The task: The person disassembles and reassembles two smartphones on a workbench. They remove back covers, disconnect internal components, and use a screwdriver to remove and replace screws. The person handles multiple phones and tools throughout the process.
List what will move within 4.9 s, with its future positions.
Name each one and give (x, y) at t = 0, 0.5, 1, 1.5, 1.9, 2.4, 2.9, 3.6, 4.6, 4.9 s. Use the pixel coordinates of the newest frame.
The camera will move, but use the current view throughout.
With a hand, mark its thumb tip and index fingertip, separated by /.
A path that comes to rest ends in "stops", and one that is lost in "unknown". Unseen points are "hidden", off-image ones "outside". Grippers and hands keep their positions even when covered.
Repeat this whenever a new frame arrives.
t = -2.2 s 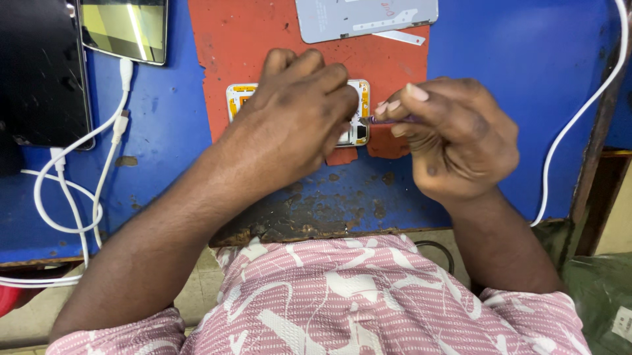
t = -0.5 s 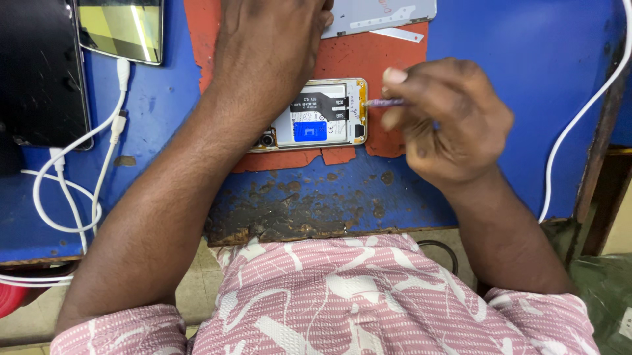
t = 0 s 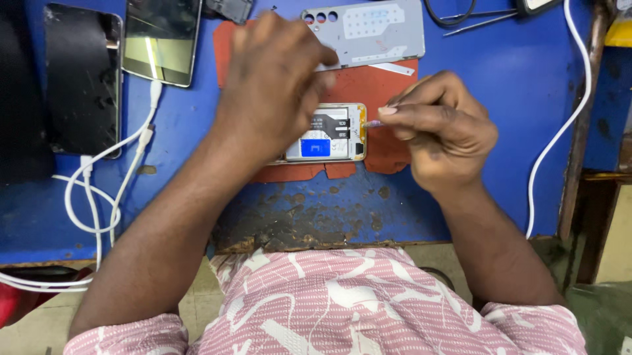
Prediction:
purple precision screwdriver: (381, 122) (383, 119) (375, 119) (379, 119) (383, 123) (419, 118) (430, 112) (382, 107) (356, 106) (360, 103)
left hand: (326, 79)/(330, 67) (336, 95)/(348, 58) (343, 126)/(347, 116) (347, 125)/(345, 117) (350, 128)/(350, 117) (364, 126)/(357, 114) (338, 59)/(339, 49) (327, 125)/(329, 123) stops
right hand: (391, 114)/(385, 105) (385, 113)/(380, 96) (384, 119)/(379, 104) (380, 123)/(378, 101) (390, 119)/(388, 101) (417, 116)/(436, 89) (422, 114)/(456, 82) (385, 103)/(392, 80) (370, 103)/(347, 89) (371, 101)/(356, 85)

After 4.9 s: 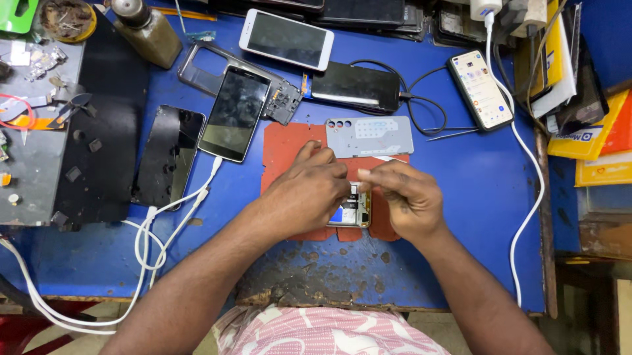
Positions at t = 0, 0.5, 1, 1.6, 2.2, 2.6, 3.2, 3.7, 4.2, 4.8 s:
purple precision screwdriver: (366, 188) (369, 184) (369, 188) (372, 188) (369, 191) (377, 191) (411, 184) (407, 185) (400, 185) (382, 185)
left hand: (338, 202)/(338, 201) (340, 200)/(341, 199) (340, 201)/(339, 199) (336, 203)/(339, 202) (347, 200)/(344, 194) (351, 201)/(351, 189) (360, 193)/(355, 186) (357, 191)/(352, 186) (353, 202)/(353, 190) (345, 201)/(347, 188)
right hand: (375, 187)/(364, 175) (383, 186)/(367, 172) (384, 188)/(368, 174) (373, 189)/(368, 172) (369, 193)/(367, 176) (379, 191)/(380, 171) (403, 182)/(424, 162) (399, 183)/(417, 163) (393, 184)/(406, 163) (376, 185)/(383, 165)

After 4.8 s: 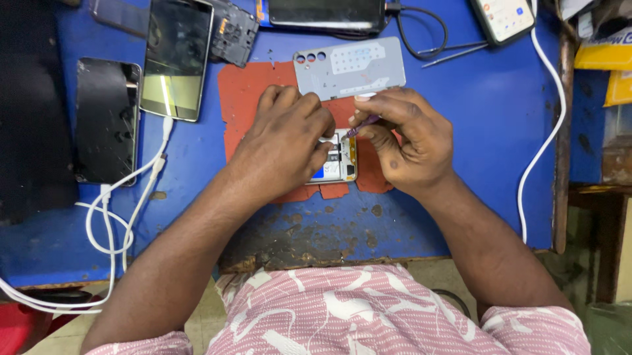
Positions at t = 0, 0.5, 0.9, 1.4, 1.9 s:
purple precision screwdriver: (362, 125) (343, 146) (346, 128) (354, 124) (392, 106)
left hand: (326, 147)/(326, 133) (324, 140)/(325, 124) (332, 140)/(330, 126) (339, 141)/(342, 119) (339, 135)/(333, 124)
right hand: (356, 125)/(361, 100) (357, 141)/(338, 128) (356, 128)/(344, 110) (362, 126)/(347, 106) (392, 99)/(401, 71)

